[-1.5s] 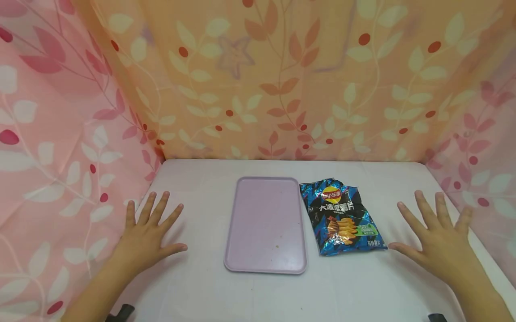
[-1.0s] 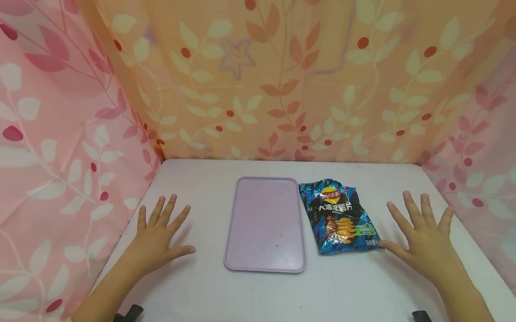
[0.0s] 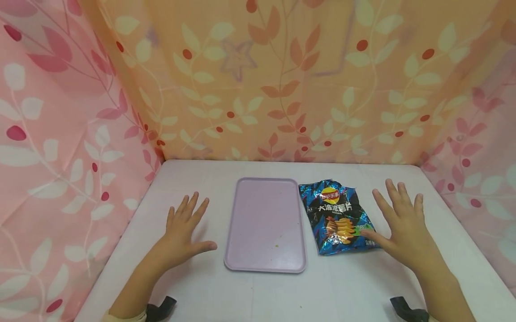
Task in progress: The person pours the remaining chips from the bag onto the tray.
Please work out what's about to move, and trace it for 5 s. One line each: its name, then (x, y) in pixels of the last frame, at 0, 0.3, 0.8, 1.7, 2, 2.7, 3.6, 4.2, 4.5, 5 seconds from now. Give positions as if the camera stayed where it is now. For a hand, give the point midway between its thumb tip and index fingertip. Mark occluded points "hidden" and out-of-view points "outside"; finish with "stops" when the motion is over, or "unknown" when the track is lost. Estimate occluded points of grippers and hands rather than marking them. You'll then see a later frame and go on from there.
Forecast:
left hand: (211, 225) (217, 226) (219, 231) (223, 242) (226, 246) (228, 249) unknown
right hand: (368, 215) (359, 216) (348, 224) (336, 235) (335, 236) (332, 241) (328, 243) (331, 242) stops

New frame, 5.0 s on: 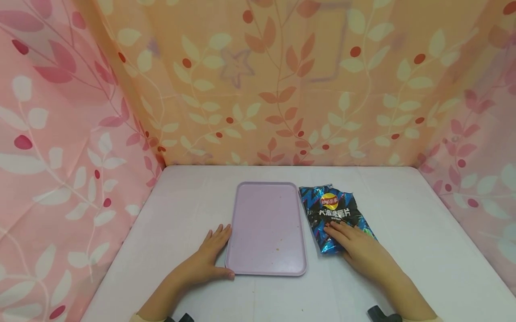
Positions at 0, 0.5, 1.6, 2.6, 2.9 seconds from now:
blue chip bag: (335, 218) (338, 217) (341, 214) (338, 208) (331, 209)
right hand: (334, 240) (337, 237) (339, 232) (340, 229) (335, 230)

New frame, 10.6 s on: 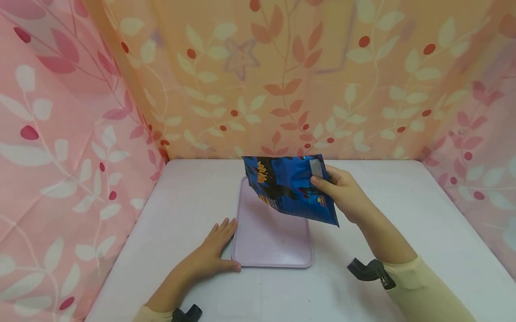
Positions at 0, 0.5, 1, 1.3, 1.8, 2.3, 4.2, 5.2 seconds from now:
blue chip bag: (291, 186) (291, 186) (291, 187) (294, 176) (292, 182) (292, 181) (293, 178) (288, 185)
right hand: (309, 173) (307, 170) (308, 167) (315, 160) (311, 164) (310, 165) (314, 164) (301, 170)

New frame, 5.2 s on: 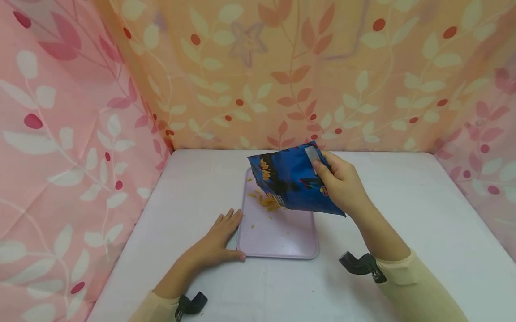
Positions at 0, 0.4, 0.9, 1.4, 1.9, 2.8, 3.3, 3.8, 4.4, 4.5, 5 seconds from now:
blue chip bag: (295, 178) (291, 184) (287, 184) (296, 167) (297, 175) (295, 170) (295, 166) (293, 154) (295, 165) (295, 170) (294, 169)
right hand: (308, 163) (307, 163) (305, 161) (314, 152) (313, 155) (313, 150) (315, 146) (317, 145) (317, 151) stops

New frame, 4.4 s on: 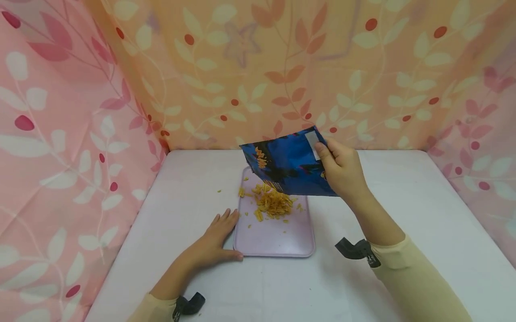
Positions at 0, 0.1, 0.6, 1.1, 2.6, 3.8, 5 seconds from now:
blue chip bag: (290, 164) (290, 169) (290, 168) (294, 162) (299, 173) (302, 184) (336, 191)
right hand: (311, 150) (312, 149) (312, 150) (316, 148) (324, 157) (307, 204) (335, 211)

